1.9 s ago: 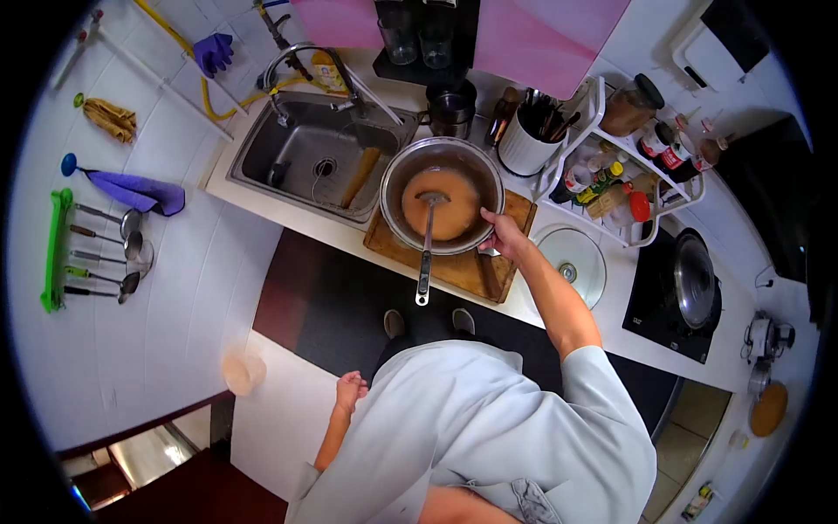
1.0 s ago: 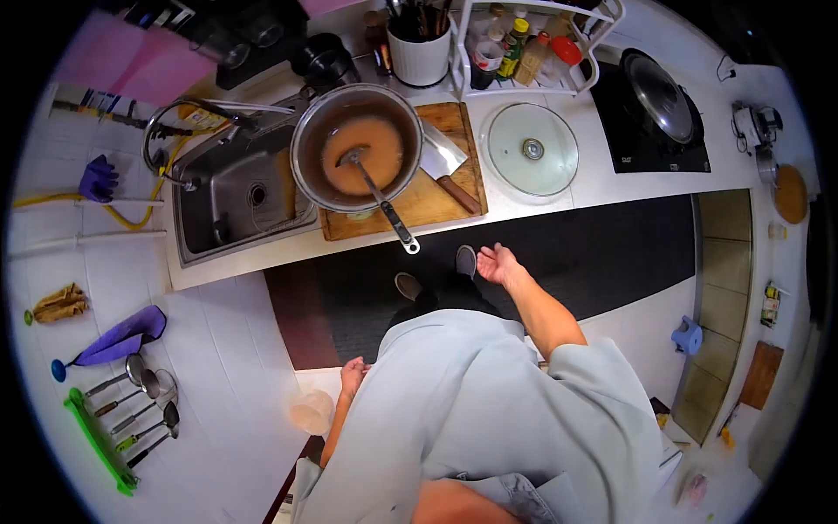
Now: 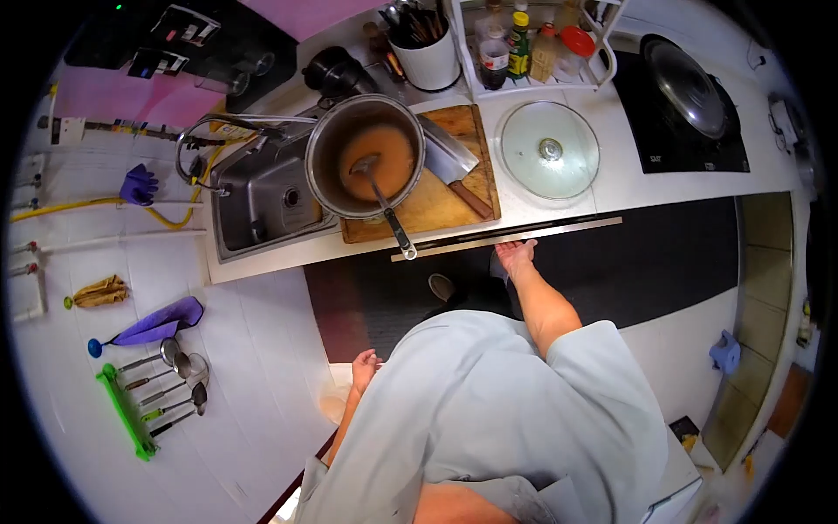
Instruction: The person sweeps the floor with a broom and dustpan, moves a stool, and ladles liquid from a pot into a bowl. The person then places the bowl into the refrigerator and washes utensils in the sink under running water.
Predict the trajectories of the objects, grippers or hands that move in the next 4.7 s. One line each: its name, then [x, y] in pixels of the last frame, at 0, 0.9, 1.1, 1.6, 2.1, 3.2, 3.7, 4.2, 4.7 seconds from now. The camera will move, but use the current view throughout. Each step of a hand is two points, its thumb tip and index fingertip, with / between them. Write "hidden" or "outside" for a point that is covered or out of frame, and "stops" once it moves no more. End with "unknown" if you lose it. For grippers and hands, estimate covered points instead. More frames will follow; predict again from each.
metal ladle with black handle: [384, 203] [384, 203] [384, 203] [384, 203] [384, 203] [384, 203] [384, 203] [376, 194] [394, 165]
pull-out dish drawer: [507, 237] [515, 277] [514, 281] [514, 281] [514, 281] [491, 269] [397, 290] hidden hidden
white bowl: hidden [588, 255] [588, 255] [587, 252] [583, 254] [510, 245] [328, 304] [261, 280] [254, 263]
left hand: [375, 354]/[375, 349] [382, 330]/[384, 327] [386, 333]/[389, 330] [397, 331]/[399, 329] [406, 338]/[406, 333] [412, 300]/[419, 293] [341, 324]/[336, 295] [283, 296]/[270, 275] [260, 272]/[271, 254]
right hand: [536, 238]/[510, 231] [527, 300]/[523, 313] [526, 311]/[532, 324] [566, 273]/[577, 268] [586, 257]/[584, 259] [546, 249]/[551, 254] [392, 276]/[373, 253] [371, 235]/[391, 211] [391, 200]/[404, 188]

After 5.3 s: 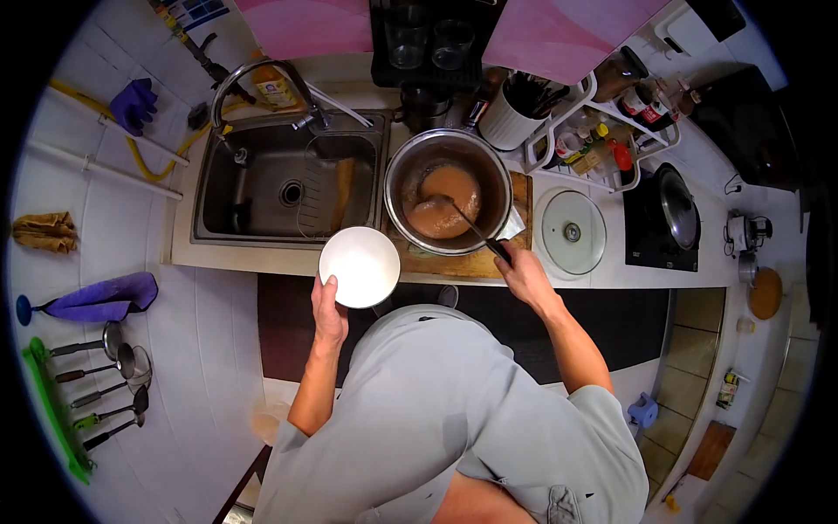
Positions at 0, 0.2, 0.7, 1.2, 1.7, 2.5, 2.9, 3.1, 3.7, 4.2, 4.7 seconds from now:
metal ladle with black handle: [473, 227] [497, 211] [487, 215] [490, 205] [487, 230] [491, 211] [451, 232] [470, 233] [479, 218] [471, 220] [489, 220]
white bowl: [359, 267] [358, 268] [381, 276] [379, 275] [363, 280] [361, 284] [356, 285] [357, 284] [374, 266] [372, 271] [381, 272]
left hand: [331, 277]/[337, 257] [330, 277]/[336, 257] [351, 278]/[358, 260] [351, 277]/[361, 262] [334, 286]/[343, 269] [334, 294]/[340, 274] [329, 295]/[336, 275] [329, 293]/[337, 274] [347, 275]/[353, 257] [347, 281]/[352, 262] [359, 283]/[361, 266]
right hand: [499, 260]/[501, 251] [509, 241]/[513, 238] [503, 253]/[508, 251] [503, 231]/[512, 230] [511, 252]/[518, 262] [502, 242]/[509, 248] [475, 261]/[484, 255] [495, 267]/[499, 257] [501, 237]/[506, 245] [491, 243]/[497, 247] [506, 245]/[507, 255]

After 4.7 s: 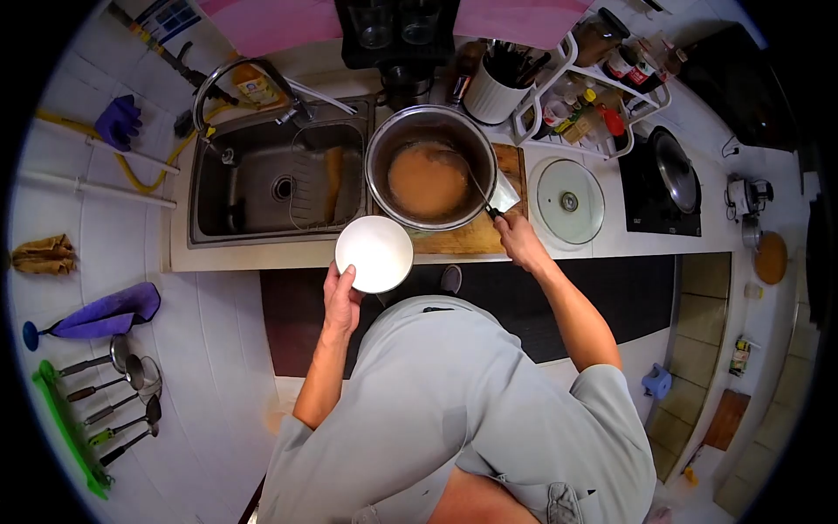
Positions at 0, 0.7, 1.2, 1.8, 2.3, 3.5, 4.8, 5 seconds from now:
metal pot: [431, 168] [431, 168] [431, 168] [431, 168] [431, 168] [431, 168] [386, 173] [364, 181]
metal ladle with black handle: [479, 193] [469, 208] [469, 201] [459, 195] [474, 187] [439, 189] stops
white bowl: [373, 254] [370, 256] [367, 259] [377, 262] [467, 256] [482, 229] [475, 221] [470, 213]
cleaver with wooden handle: [504, 196] [504, 196] [504, 196] [504, 196] [504, 196] [499, 183] [499, 174] [499, 174]
left hand: [350, 267]/[352, 250] [347, 269]/[349, 253] [342, 272]/[345, 255] [354, 276]/[358, 259] [452, 262]/[454, 251] [391, 227]/[401, 228] [347, 221]/[349, 214] [334, 236]/[333, 222]
right hand: [498, 217]/[501, 227] [497, 221]/[481, 235] [478, 220]/[475, 234] [479, 216]/[488, 232] [521, 191]/[516, 204] [526, 226]/[525, 213] [498, 232]/[492, 229] [491, 225]/[485, 223]

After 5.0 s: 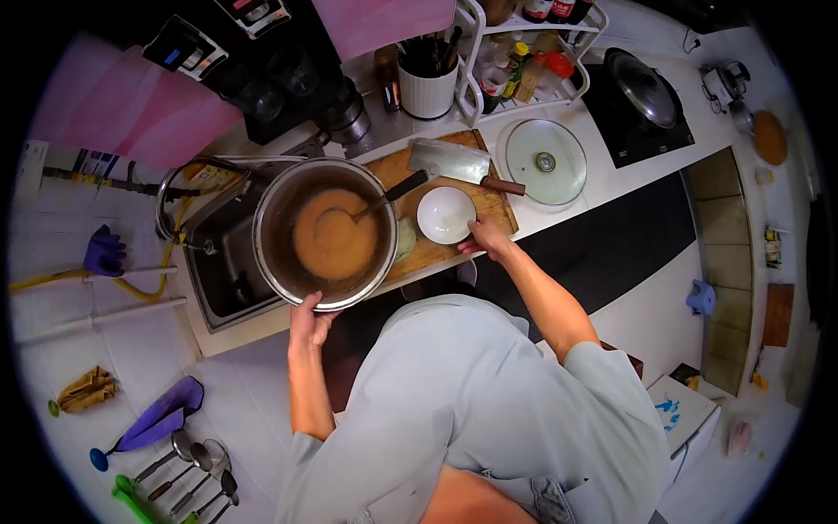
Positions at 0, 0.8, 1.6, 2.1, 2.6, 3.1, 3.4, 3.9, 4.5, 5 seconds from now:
metal pot: [325, 234] [291, 289] [351, 227] [381, 201] [397, 194] stops
metal ladle with black handle: [378, 203] [378, 203] [410, 230] [450, 180] [443, 218] [437, 219] [426, 196] [444, 165] [455, 190] [466, 177]
left hand: [319, 293]/[315, 278] [304, 349]/[297, 331] [360, 295]/[352, 274] [396, 267]/[384, 249] [401, 260]/[391, 243] [394, 259]/[387, 243] stops
right hand: [468, 222]/[463, 220] [393, 237]/[393, 232] [452, 236]/[436, 236] [507, 202]/[477, 177] [508, 227]/[481, 209] [505, 226]/[478, 214] [481, 217]/[459, 196] [500, 187]/[476, 168] [512, 210]/[491, 191] [512, 200]/[496, 178]

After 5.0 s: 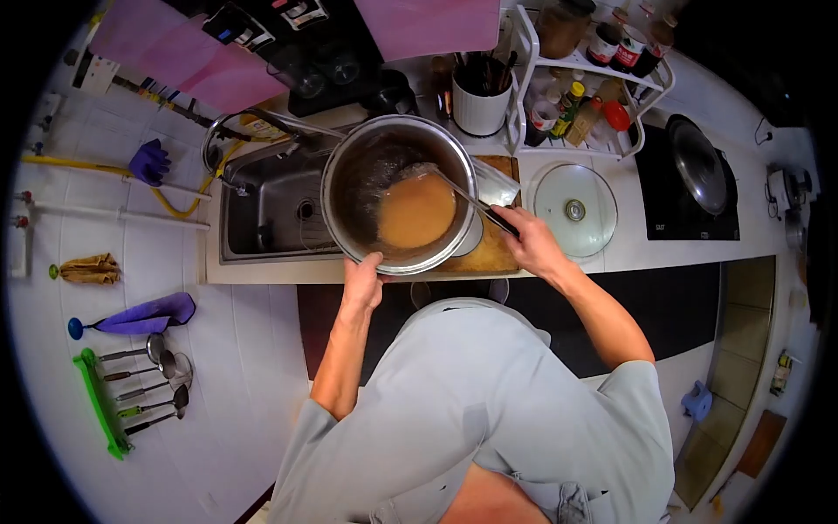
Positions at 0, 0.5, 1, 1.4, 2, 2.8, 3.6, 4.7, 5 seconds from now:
metal pot: [398, 194] [399, 197] [403, 199] [405, 200] [407, 201] [415, 205] [424, 200] [435, 205] [434, 201]
metal ladle with black handle: [469, 198] [474, 202] [477, 204] [479, 205] [483, 204] [481, 208] [491, 234] [478, 247] [503, 222]
left hand: [380, 254]/[378, 236] [378, 253]/[372, 231] [382, 254]/[374, 230] [382, 254]/[373, 229] [381, 255]/[366, 229] [389, 258]/[356, 223] [394, 255]/[362, 220] [402, 259]/[373, 224] [403, 258]/[372, 223]
right hand: [507, 233]/[498, 207] [503, 235]/[497, 210] [506, 238]/[500, 213] [508, 240]/[503, 218] [509, 237]/[507, 212] [510, 242]/[506, 219] [525, 275]/[520, 252] [522, 279]/[510, 260] [526, 263]/[527, 238]

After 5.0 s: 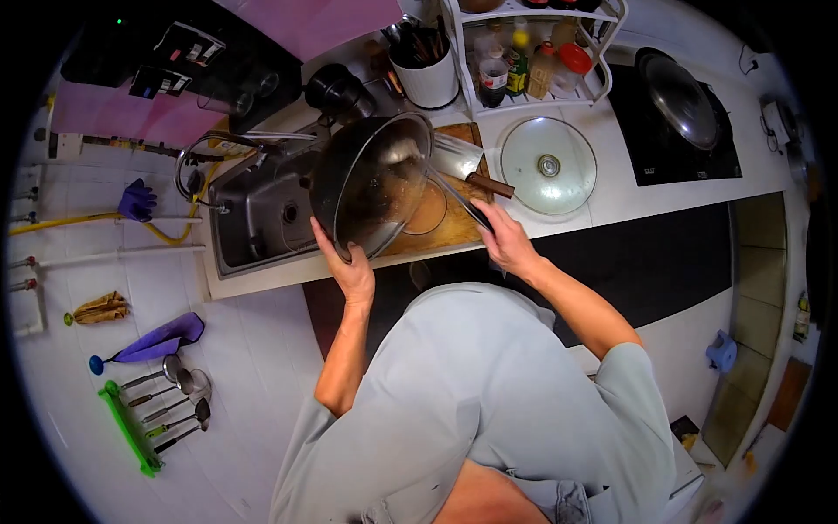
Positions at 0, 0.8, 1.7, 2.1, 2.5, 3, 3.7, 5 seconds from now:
metal pot: [372, 185] [372, 186] [372, 187] [371, 190] [371, 189] [366, 187] [355, 181] [355, 181]
metal ladle with black handle: [449, 191] [429, 212] [445, 204] [435, 216] [435, 216] [447, 196] [447, 210] [456, 221]
left hand: [352, 246]/[314, 218] [351, 246]/[312, 216] [351, 246]/[313, 219] [348, 249]/[309, 222] [347, 249]/[310, 222] [343, 248]/[304, 221] [332, 246]/[296, 219] [336, 242]/[300, 217]
right hand: [483, 230]/[477, 203] [476, 245]/[464, 225] [485, 236]/[472, 213] [484, 246]/[470, 225] [489, 247]/[469, 227] [484, 231]/[474, 206] [499, 246]/[485, 225] [515, 248]/[495, 232]

